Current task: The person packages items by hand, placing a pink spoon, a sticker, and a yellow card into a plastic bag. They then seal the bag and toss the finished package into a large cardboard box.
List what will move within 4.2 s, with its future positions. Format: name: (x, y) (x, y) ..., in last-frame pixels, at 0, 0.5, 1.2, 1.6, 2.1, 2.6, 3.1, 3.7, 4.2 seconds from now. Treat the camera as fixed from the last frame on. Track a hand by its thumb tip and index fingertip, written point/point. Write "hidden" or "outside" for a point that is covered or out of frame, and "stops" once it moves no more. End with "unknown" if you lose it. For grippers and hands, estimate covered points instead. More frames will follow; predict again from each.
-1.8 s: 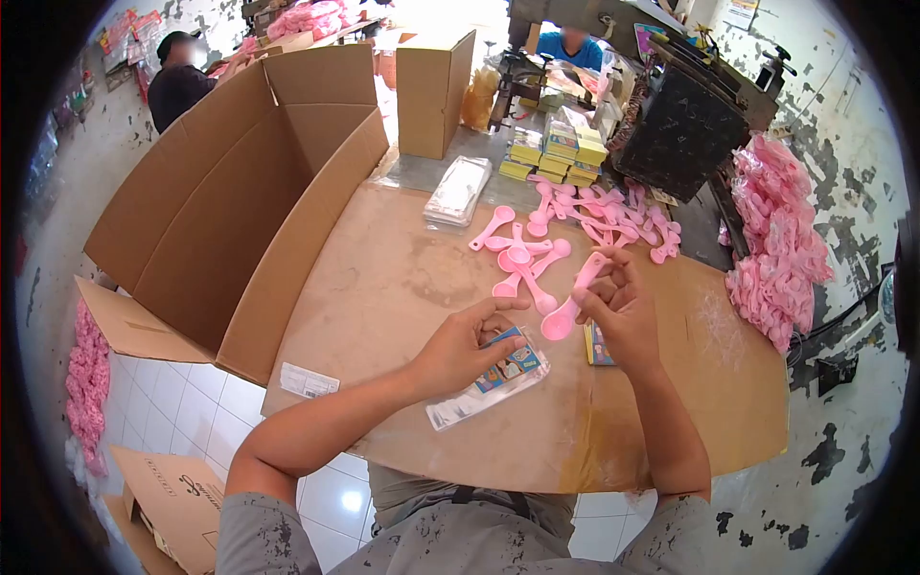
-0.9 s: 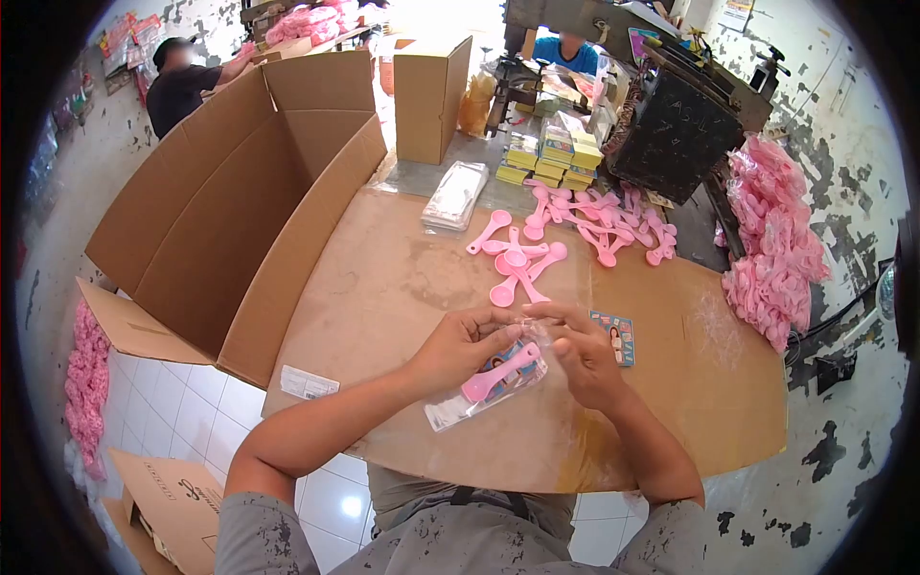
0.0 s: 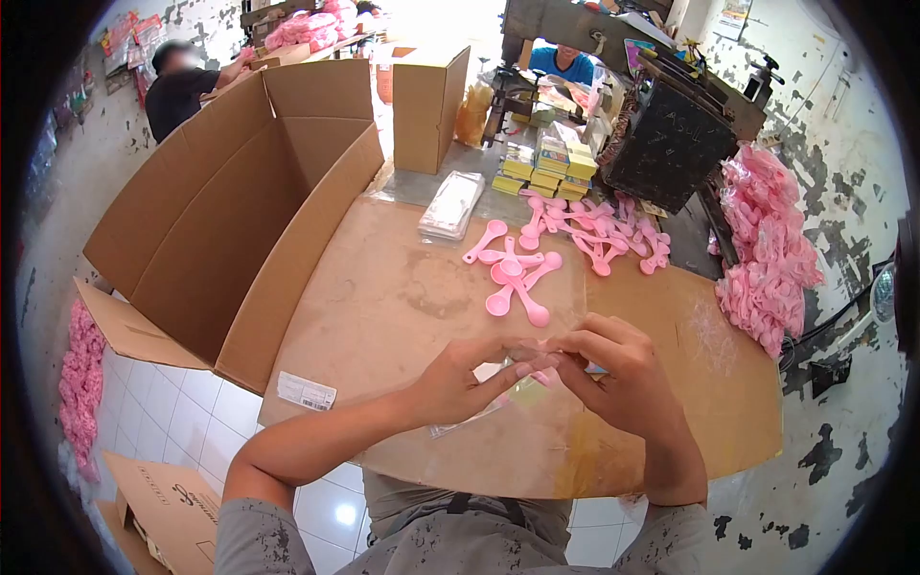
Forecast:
pink plastic spoon: (539, 374) (535, 368) (525, 368) (523, 365) (519, 361) (516, 357) (516, 354) (524, 352) (530, 348)
blue picture card with yellow back: (526, 395) (518, 391) (504, 399) (498, 405) (487, 411) (497, 392) (497, 388) (512, 385) (515, 378)
clear plastic bag: (529, 362) (520, 377) (507, 383) (501, 394) (494, 398) (498, 381) (499, 380) (510, 376) (516, 375)
left hand: (528, 377)/(542, 347) (519, 364)/(533, 338) (520, 362)/(532, 331) (512, 365)/(518, 334) (517, 375)/(530, 339) (504, 328)/(512, 319) (496, 316)/(505, 327) (482, 301)/(489, 303) (508, 338)/(515, 329)
right hand: (556, 364)/(556, 348) (554, 338)/(554, 318) (542, 327)/(543, 315) (523, 342)/(523, 320) (550, 322)/(551, 312) (730, 347)/(734, 320) (531, 368)/(529, 335) (534, 362)/(524, 349) (541, 354)/(532, 343)

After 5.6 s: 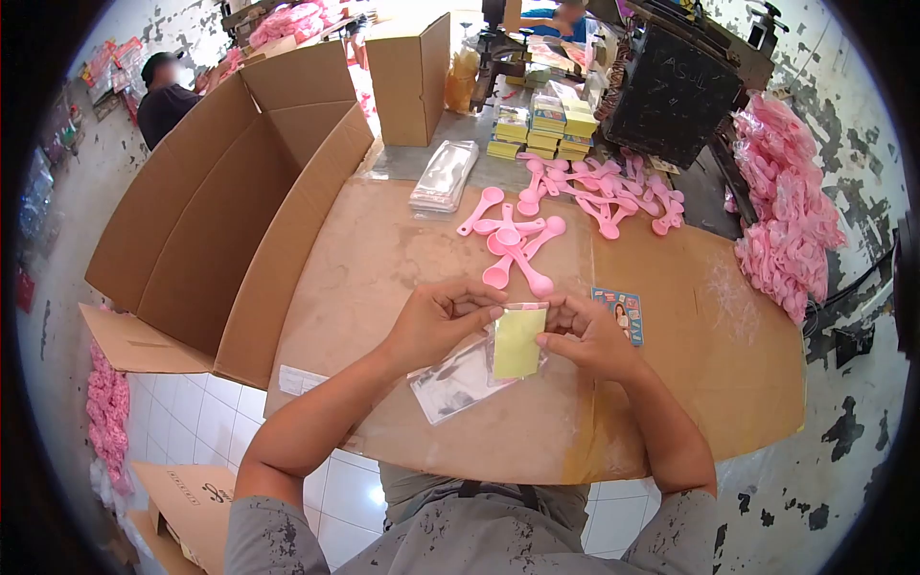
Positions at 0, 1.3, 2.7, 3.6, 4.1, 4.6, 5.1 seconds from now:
pink plastic spoon: (532, 273) (532, 273) (532, 273) (521, 255) (537, 290) (481, 369) (542, 347)
blue picture card with yellow back: (620, 315) (615, 315) (552, 317) (481, 341) (489, 350) (483, 361) (528, 364)
clear plastic bag: (459, 382) (481, 373) (476, 370) (480, 350) (487, 360) (484, 363) (522, 355)
left hand: (496, 314)/(505, 294) (496, 344)/(492, 329) (500, 322)/(500, 286) (497, 320)/(501, 287) (507, 332)/(518, 309) (505, 322)/(519, 310) (518, 373)/(539, 326)
right hand: (539, 337)/(532, 311) (633, 304)/(638, 294) (578, 317)/(571, 293) (525, 263)/(528, 246) (545, 282)/(553, 231) (532, 309)/(523, 306) (556, 331)/(557, 320)

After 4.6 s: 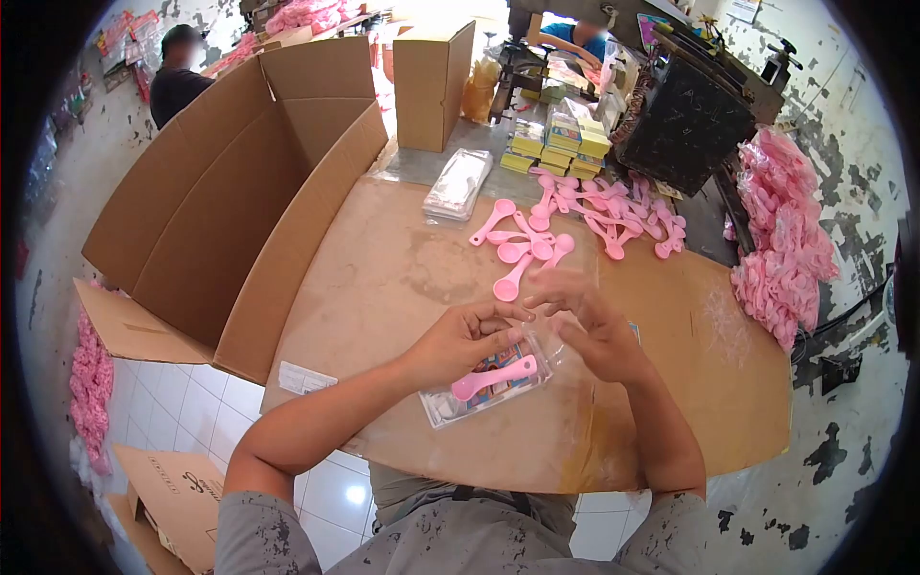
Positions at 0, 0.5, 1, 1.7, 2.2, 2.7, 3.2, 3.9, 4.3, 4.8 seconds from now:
pink plastic spoon: (492, 378) (559, 360) (488, 410) (478, 417) (481, 427) (503, 410) (514, 405) (521, 404) (528, 402) (533, 408)
blue picture card with yellow back: (500, 371) (551, 373) (513, 384) (505, 392) (510, 403) (512, 377) (519, 371) (527, 372) (530, 371) (535, 373)
clear plastic bag: (497, 372) (540, 367) (510, 380) (506, 386) (512, 394) (514, 373) (519, 371) (527, 371) (531, 368) (536, 373)
left hand: (519, 334)/(531, 322) (532, 383)/(555, 339) (519, 351)/(534, 322) (522, 358)/(535, 321) (523, 369)/(539, 332) (519, 335)/(529, 309) (518, 331)/(525, 334) (519, 335)/(527, 329) (505, 341)/(526, 330) (510, 349)/(521, 340)
right hand: (550, 324)/(541, 320) (575, 346)/(577, 336) (555, 325)/(554, 308) (599, 332)/(601, 317) (562, 332)/(568, 320) (746, 328)/(750, 309) (544, 362)/(540, 333) (555, 349)/(549, 339) (564, 348)/(556, 337) (565, 351)/(555, 340)

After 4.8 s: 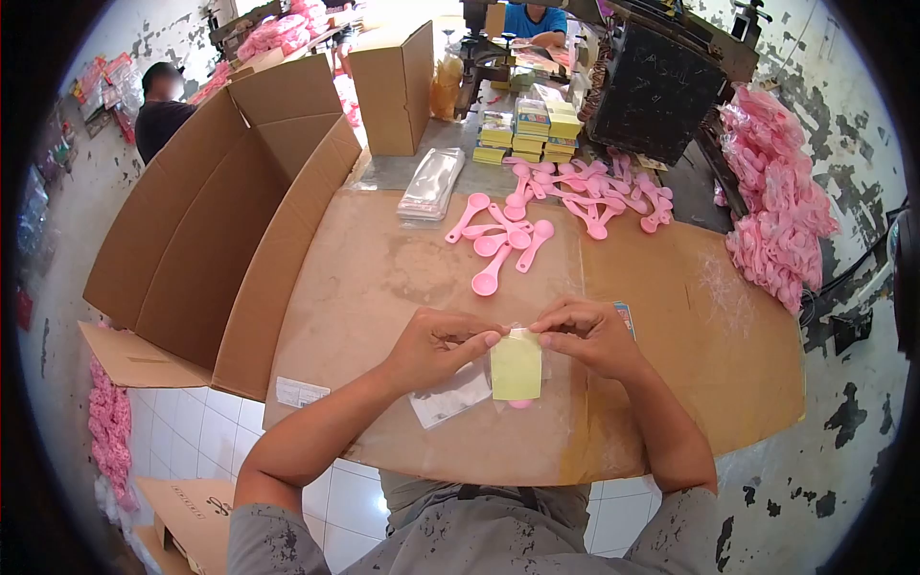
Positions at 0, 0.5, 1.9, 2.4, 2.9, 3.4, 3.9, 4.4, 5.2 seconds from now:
pink plastic spoon: (536, 244) (536, 244) (536, 244) (536, 244) (536, 244) (536, 244) (535, 247) (543, 301) (538, 312)
blue picture card with yellow back: (622, 318) (622, 318) (610, 313) (554, 324) (552, 320) (518, 349) (481, 376) (482, 369) (481, 381)
clear plastic bag: (453, 395) (453, 395) (477, 375) (480, 378) (476, 381) (480, 377) (476, 382) (476, 374) (475, 386)
left hand: (488, 343)/(499, 332) (491, 335)/(499, 326) (488, 351)/(489, 333) (496, 340)/(490, 289) (501, 347)/(491, 294) (506, 369)/(514, 315) (500, 354)/(507, 309) (500, 347)/(507, 312) (504, 355)/(517, 321)
right hand: (545, 340)/(533, 330) (541, 338)/(530, 315) (621, 317)/(624, 301) (573, 326)/(570, 302) (571, 325)/(572, 297) (541, 344)/(544, 324) (547, 270)/(532, 251) (556, 281)/(555, 250) (551, 296)/(559, 259)

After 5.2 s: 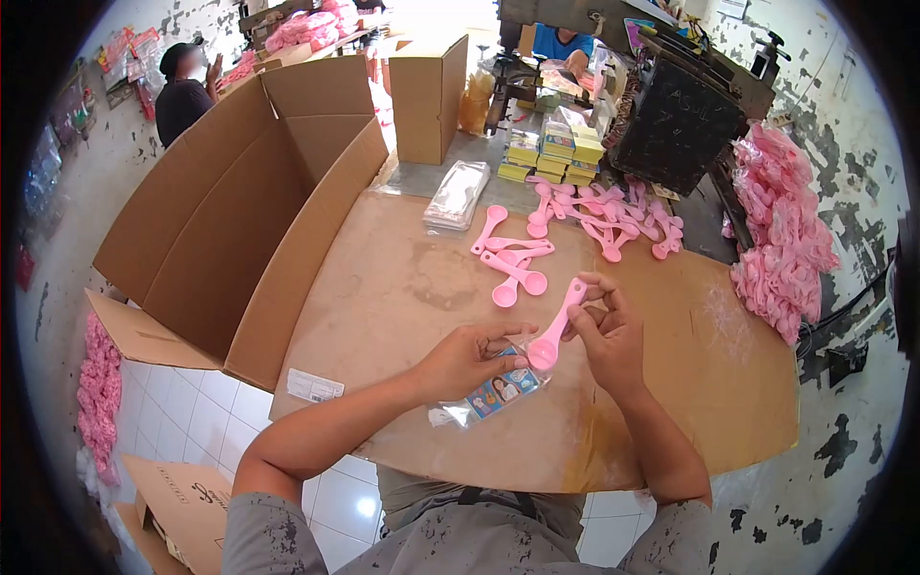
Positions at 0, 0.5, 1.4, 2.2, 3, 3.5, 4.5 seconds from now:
pink plastic spoon: (556, 325) (551, 328) (484, 402) (526, 381) (528, 369) (527, 340) (543, 345)
blue picture card with yellow back: (502, 385) (501, 390) (478, 412) (506, 400) (495, 399) (504, 375) (528, 383)
clear plastic bag: (493, 391) (494, 395) (483, 404) (511, 387) (504, 387) (508, 364) (529, 372)
left hand: (524, 363)/(537, 332) (524, 359)/(538, 334) (524, 373)/(538, 361) (519, 366)/(538, 334) (515, 354)/(526, 313) (509, 330)/(523, 318) (512, 338)/(518, 329)
right hand: (573, 310)/(582, 276) (570, 316)/(578, 283) (537, 364)/(530, 357) (558, 334)/(558, 322) (575, 297)/(580, 286) (744, 336)/(754, 317) (552, 339)/(545, 330)

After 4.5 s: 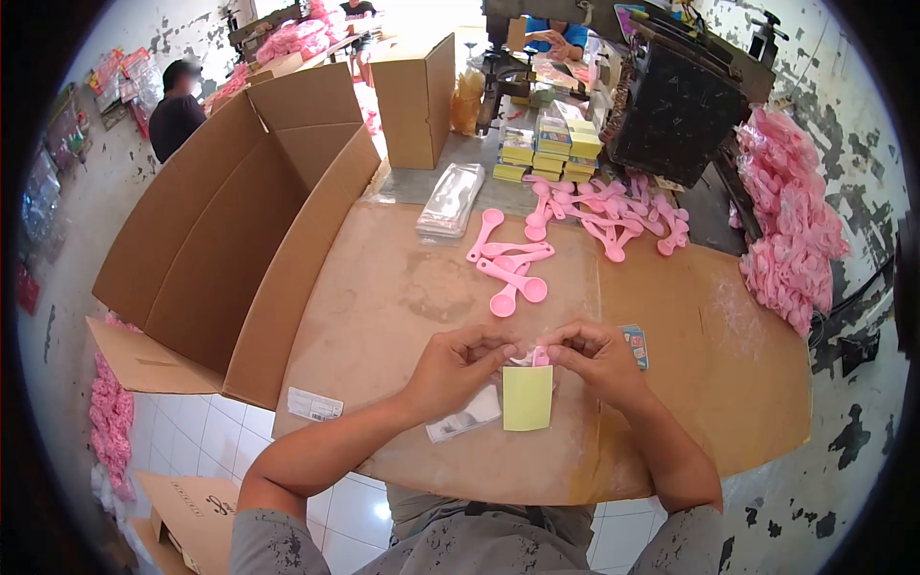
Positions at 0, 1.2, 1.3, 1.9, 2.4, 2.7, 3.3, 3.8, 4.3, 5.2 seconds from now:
pink plastic spoon: (540, 359) (540, 343) (543, 333) hidden hidden hidden hidden hidden hidden hidden
blue picture card with yellow back: (528, 398) (527, 382) (531, 376) hidden hidden hidden hidden hidden hidden hidden
clear plastic bag: (528, 387) (529, 372) (531, 368) hidden hidden hidden hidden hidden hidden hidden
pink plastic spoon: (515, 279) (515, 279) (515, 279) (515, 279) (515, 279) (515, 279) (515, 279) (515, 279) (510, 277) (545, 328)
blue picture card with yellow back: (632, 345) (632, 345) (632, 345) (622, 348) (573, 358) (556, 370) (569, 358) (546, 379) (502, 390) (502, 399)
clear plastic bag: (464, 414) (464, 414) (464, 414) (489, 396) (485, 397) (477, 401) (488, 387) (488, 401) (493, 396) (490, 406)
left hand: (508, 353)/(516, 341) (512, 351)/(517, 325) (503, 357)/(509, 332) (506, 374)/(500, 352) (505, 370)/(503, 352) (504, 362)/(507, 338) (507, 350)/(505, 332) (519, 378)/(524, 344) (516, 368)/(524, 339) (518, 368)/(527, 355)
right hand: (551, 351)/(544, 342) (552, 367)/(545, 344) (562, 358)/(557, 337) (635, 343)/(636, 331) (588, 355)/(589, 346) (574, 371)/(567, 360) (584, 361)/(573, 345) (560, 374)/(553, 350) (534, 302)/(533, 298) (546, 333)/(560, 283)

